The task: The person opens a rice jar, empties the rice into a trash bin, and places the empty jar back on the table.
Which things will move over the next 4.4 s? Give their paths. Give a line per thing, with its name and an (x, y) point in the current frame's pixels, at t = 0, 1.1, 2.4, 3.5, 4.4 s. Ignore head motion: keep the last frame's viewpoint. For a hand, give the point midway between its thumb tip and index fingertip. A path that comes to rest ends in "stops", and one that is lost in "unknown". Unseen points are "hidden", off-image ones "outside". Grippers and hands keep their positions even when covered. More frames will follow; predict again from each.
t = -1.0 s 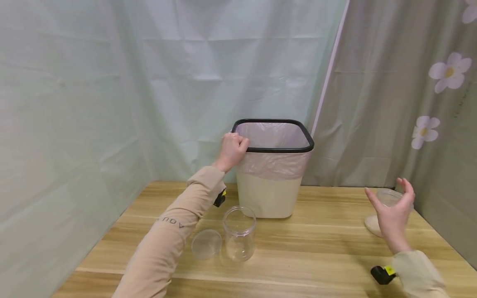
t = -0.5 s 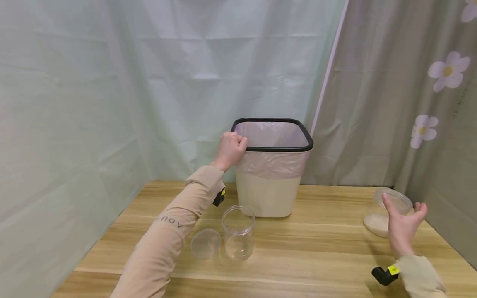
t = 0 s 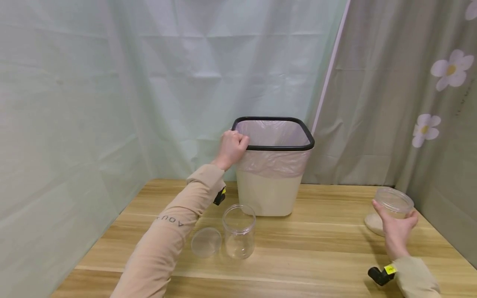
clear plastic jar with rice: (388, 212) (388, 211) (371, 198) (346, 193) (309, 194)
clear round rice jar lid: (394, 199) (394, 199) (377, 187) (350, 182) (310, 182)
left hand: (233, 143) (233, 144) (234, 144) (234, 137) (273, 167)
right hand: (390, 208) (384, 209) (366, 197) (338, 192) (303, 194)

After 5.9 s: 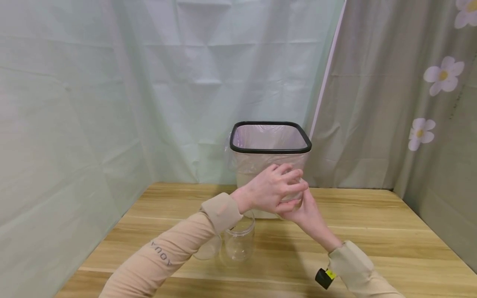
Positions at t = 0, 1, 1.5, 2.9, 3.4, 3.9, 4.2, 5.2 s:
left hand: (295, 195) (284, 178) (294, 181) (297, 210) (296, 187) (291, 178) (288, 177) (306, 193)

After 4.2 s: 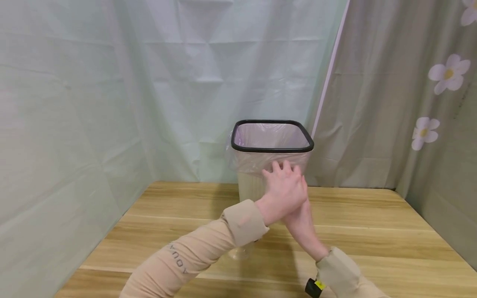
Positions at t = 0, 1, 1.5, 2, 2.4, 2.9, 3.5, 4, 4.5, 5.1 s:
left hand: (290, 177) (309, 193) (300, 202) (301, 203) (299, 201) (297, 195) (295, 185) (292, 179) (285, 185) (300, 183)

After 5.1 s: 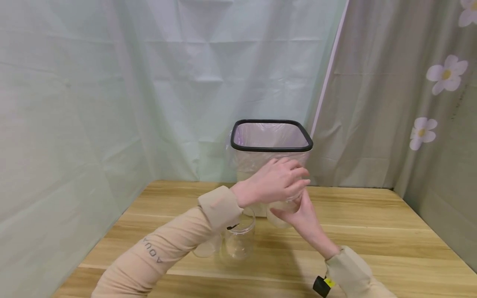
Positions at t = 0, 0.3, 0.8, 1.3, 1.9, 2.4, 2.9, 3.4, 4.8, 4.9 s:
left hand: (300, 182) (300, 199) (299, 202) (295, 196) (291, 188) (298, 185) (301, 205) (297, 206) (290, 187) (291, 187)
right hand: (274, 194) (273, 200) (272, 205) (275, 199) (273, 201) (273, 199) (273, 201) (268, 208) (274, 205) (274, 205)

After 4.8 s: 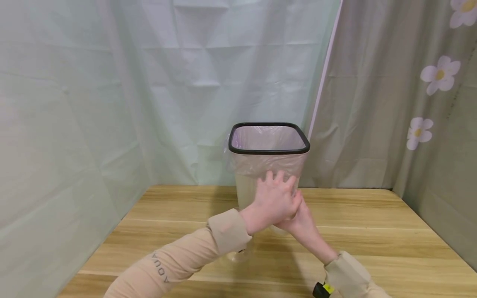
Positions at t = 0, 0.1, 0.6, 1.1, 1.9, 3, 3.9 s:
clear plastic jar with rice: (282, 211) (282, 211) (283, 211) (282, 211) (285, 211) (300, 206) (321, 201)
clear round rice jar lid: hidden hidden (282, 194) (283, 196) (281, 194) (277, 204) (281, 229)
left hand: (288, 188) (289, 188) (295, 194) (293, 201) (291, 191) (288, 196) (290, 223)
right hand: (272, 207) (273, 206) (273, 205) (273, 203) (273, 206) (291, 205) (313, 199)

